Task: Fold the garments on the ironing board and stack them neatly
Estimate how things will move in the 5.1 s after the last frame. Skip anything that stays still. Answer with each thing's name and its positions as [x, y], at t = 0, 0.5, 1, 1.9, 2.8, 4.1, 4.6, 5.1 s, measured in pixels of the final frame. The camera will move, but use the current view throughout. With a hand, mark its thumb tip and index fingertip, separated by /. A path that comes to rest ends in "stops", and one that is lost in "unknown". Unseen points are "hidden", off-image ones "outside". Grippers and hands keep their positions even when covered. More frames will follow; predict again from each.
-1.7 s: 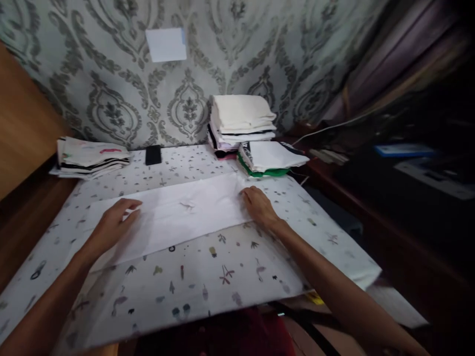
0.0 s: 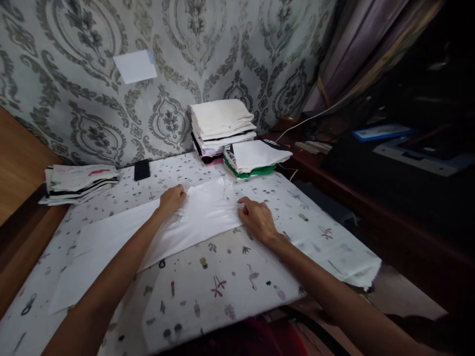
plain white garment: [178, 225] [163, 228] [149, 230] [158, 228] [158, 228] [165, 227] stops
left hand: [182, 194]/[183, 195] [121, 231]/[128, 229] [65, 270]/[67, 270] [88, 273]/[95, 254] [61, 256]/[70, 256] unknown
right hand: [242, 209]/[236, 204] [195, 218]/[194, 218] [151, 234]/[151, 238] [146, 254]/[139, 245] [147, 251]/[140, 244] [252, 220]/[251, 220] [255, 218]/[252, 220] [257, 222]/[254, 222]

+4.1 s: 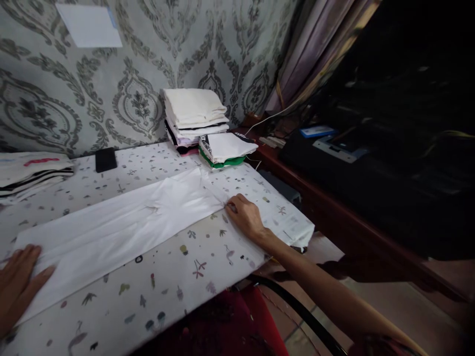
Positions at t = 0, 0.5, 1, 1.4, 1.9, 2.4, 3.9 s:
plain white garment: [141, 220] [140, 220] [140, 223] [138, 219] [138, 219] [141, 219] [169, 207]
right hand: [228, 205]/[227, 205] [231, 203]/[228, 205] [232, 206]/[229, 207] [202, 219]/[196, 199] [136, 254]/[127, 243] outside [143, 231]/[145, 236]

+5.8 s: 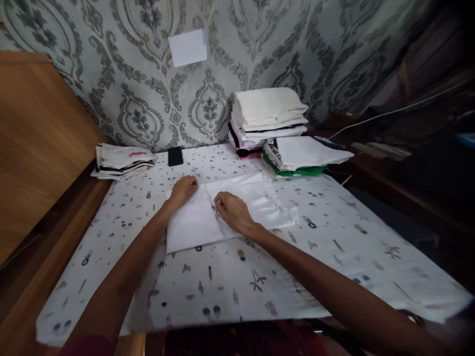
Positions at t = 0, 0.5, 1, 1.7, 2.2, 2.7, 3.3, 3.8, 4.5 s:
left hand: [195, 187]/[197, 187] [197, 206]/[200, 206] [206, 221]/[207, 208] [171, 193]/[171, 193] [172, 191]/[173, 190] [173, 230]/[167, 233] [171, 249]/[175, 250] [165, 252]/[171, 247] [160, 259]/[167, 258]
right hand: [219, 203]/[214, 203] [218, 214]/[214, 216] [194, 203]/[192, 193] [196, 207]/[196, 195] [196, 207]/[197, 195] [196, 208]/[196, 196] [196, 209]/[196, 198] [187, 222]/[190, 203] [179, 251]/[179, 255]

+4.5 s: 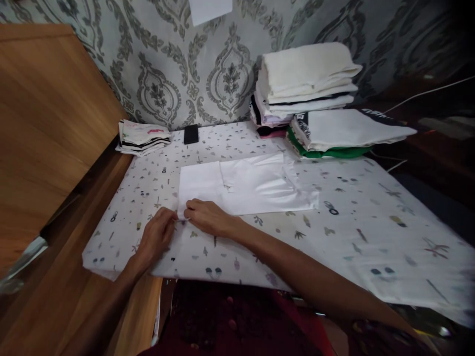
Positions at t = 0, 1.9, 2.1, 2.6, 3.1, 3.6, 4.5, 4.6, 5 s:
plain white garment: [240, 187] [263, 180] [269, 178] [276, 178] [274, 186] [268, 187] [269, 183] [272, 182] [274, 182]
left hand: [171, 221]/[177, 222] [279, 169]/[275, 160] [288, 171]/[282, 160] [307, 172]/[299, 161] [277, 167]/[279, 164] [251, 152]/[244, 154] [255, 215]/[247, 215] [255, 213]/[248, 213] [248, 218]/[248, 223]

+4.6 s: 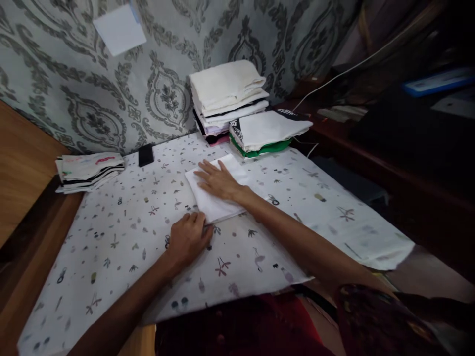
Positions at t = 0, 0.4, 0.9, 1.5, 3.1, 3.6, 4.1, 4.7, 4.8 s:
plain white garment: [219, 191] [222, 189] [225, 190] [203, 202] [227, 70] [216, 82] stops
cream shirt with colorful doodles: [91, 165] [91, 165] [91, 165] [91, 165] [91, 165] [95, 163] [102, 181] [121, 227] [126, 226]
left hand: [209, 226]/[204, 227] [206, 231]/[207, 236] [205, 202]/[195, 202] [161, 194]/[160, 195] [200, 95]/[194, 87] [88, 172]/[94, 168] unknown
right hand: [200, 183]/[197, 173] [194, 188]/[192, 178] [212, 168]/[208, 164] [216, 178]/[220, 177] [206, 81]/[207, 71] [203, 91]/[206, 82] [186, 99]/[182, 91] [105, 235]/[121, 233] [111, 254]/[124, 241]

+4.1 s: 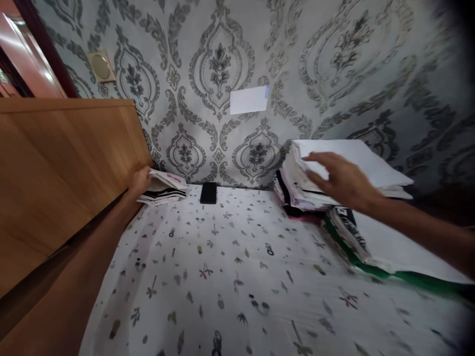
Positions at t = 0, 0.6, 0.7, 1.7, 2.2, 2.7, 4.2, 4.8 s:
cream shirt with colorful doodles: [168, 207] [185, 290] [191, 290] [224, 331] [241, 216] [223, 270] [221, 306] [227, 292]
right hand: [304, 171]/[298, 160] outside/[197, 348] outside outside [454, 213]/[405, 216] outside outside [266, 231]/[263, 227]

